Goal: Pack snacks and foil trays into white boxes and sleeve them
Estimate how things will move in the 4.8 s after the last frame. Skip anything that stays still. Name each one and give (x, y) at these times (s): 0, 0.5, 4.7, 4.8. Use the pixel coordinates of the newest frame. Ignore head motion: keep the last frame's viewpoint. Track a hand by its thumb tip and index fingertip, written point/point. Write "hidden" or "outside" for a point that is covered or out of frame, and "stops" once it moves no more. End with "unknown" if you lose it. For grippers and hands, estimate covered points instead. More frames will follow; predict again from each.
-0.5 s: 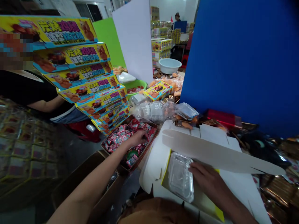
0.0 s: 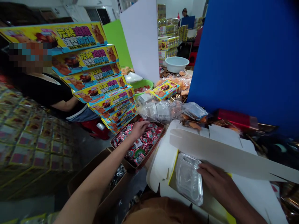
foil tray: (189, 179) (189, 178) (187, 170) (187, 170)
left hand: (147, 124)/(149, 124) (139, 145)/(137, 144) (192, 169)/(190, 171) (191, 168)/(189, 170)
right hand: (207, 174)/(197, 171) (206, 174)/(197, 171) (272, 187)/(268, 181) (278, 187)/(275, 184)

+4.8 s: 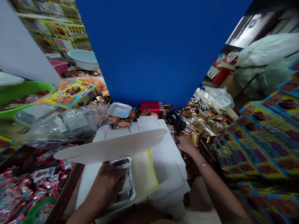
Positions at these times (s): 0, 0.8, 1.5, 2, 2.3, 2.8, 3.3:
foil tray: (121, 182) (122, 181) (122, 181) (126, 184) (127, 181) (128, 179) (129, 177)
small white sachet with red print: hidden (188, 139) (172, 148) (125, 184) (129, 174) stops
wrapped wooden chopsticks: hidden (178, 144) (171, 142) (181, 154) stops
left hand: (124, 177)/(125, 180) (120, 179)/(121, 173) (120, 182)/(122, 174) (113, 181)/(119, 166) (122, 184)/(124, 168) unknown
right hand: (179, 145)/(178, 143) (183, 137)/(185, 137) (171, 146)/(172, 147) (131, 173)/(131, 168) (135, 177)/(129, 172) (183, 111)/(183, 111) (191, 108)/(192, 109)

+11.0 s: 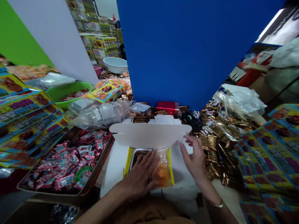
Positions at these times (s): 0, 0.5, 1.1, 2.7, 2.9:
white cardboard box with yellow printed exterior: (149, 162) (150, 171) (150, 171) (164, 189) (170, 203)
foil tray: (142, 163) (142, 163) (136, 178) hidden hidden
gold foil snack packet: (139, 158) (138, 166) (137, 175) hidden hidden
left hand: (158, 181)/(160, 157) (162, 180)/(165, 163) (124, 157)/(123, 157) (135, 195)/(137, 167) (144, 208)/(150, 178)
right hand: (179, 145)/(178, 139) (168, 167)/(169, 150) (171, 169)/(170, 153) (167, 172)/(158, 160) (148, 154)/(139, 160)

